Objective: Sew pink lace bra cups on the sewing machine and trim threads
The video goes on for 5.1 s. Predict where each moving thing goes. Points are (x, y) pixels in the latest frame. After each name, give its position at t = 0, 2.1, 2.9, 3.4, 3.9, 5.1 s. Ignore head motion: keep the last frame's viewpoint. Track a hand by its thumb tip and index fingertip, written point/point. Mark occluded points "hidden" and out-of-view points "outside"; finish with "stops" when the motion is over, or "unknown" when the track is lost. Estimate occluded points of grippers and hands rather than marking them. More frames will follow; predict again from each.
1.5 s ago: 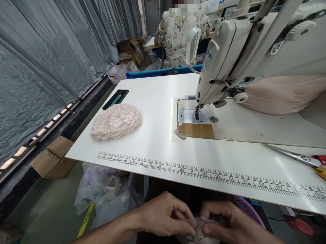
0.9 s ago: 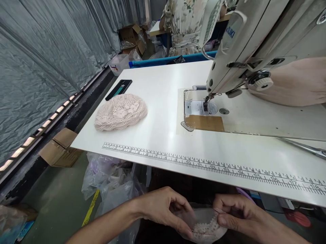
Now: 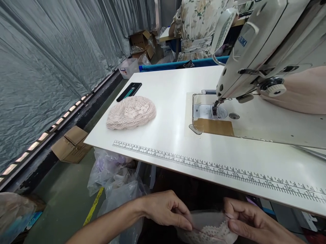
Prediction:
pink lace bra cup with sheer lining: (209, 230) outside (214, 243) (215, 243) (214, 243) outside
left hand: (199, 232)/(200, 229) outside outside outside outside outside
right hand: (225, 217)/(241, 229) (230, 238)/outside (224, 233)/outside (222, 243)/outside unknown

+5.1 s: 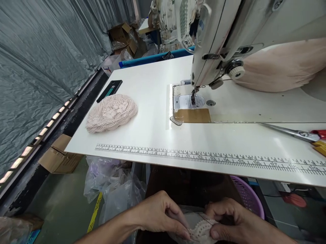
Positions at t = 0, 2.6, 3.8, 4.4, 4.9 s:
pink lace bra cup with sheer lining: (200, 228) (205, 185) (224, 225) (250, 237) (226, 147)
left hand: (196, 242)/(194, 232) (234, 174)/(205, 171) (236, 198)/(216, 197) outside/(220, 219) (203, 145)/(192, 149)

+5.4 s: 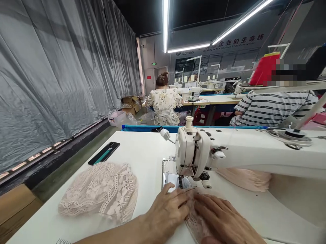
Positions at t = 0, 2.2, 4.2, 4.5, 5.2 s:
pink lace bra cup with sheer lining: (196, 218) (193, 193) (189, 186) (189, 185) outside
left hand: (190, 211)/(191, 210) (182, 195)/(183, 198) (176, 190)/(180, 186) (172, 193)/(179, 189) outside

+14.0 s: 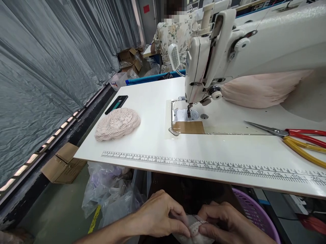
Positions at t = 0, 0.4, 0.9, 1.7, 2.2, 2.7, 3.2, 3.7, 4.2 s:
pink lace bra cup with sheer lining: (195, 230) (199, 233) (200, 230) (200, 235) (199, 235) (200, 232) (197, 234) (196, 231) (200, 237)
left hand: (194, 237)/(193, 231) (200, 237)/(197, 232) (199, 235)/(196, 230) (194, 240)/(193, 243) outside/(195, 236) (198, 240)/(198, 233) (182, 236)/(188, 235) outside/(194, 238) outside/(198, 237)
right hand: (198, 225)/(200, 235) (190, 217)/(200, 236) (196, 220)/(204, 235) (203, 222)/(216, 233) (202, 225)/(214, 237) (197, 236)/(206, 240) (200, 227)/(211, 234) (194, 230)/(206, 237) outside/(207, 240)

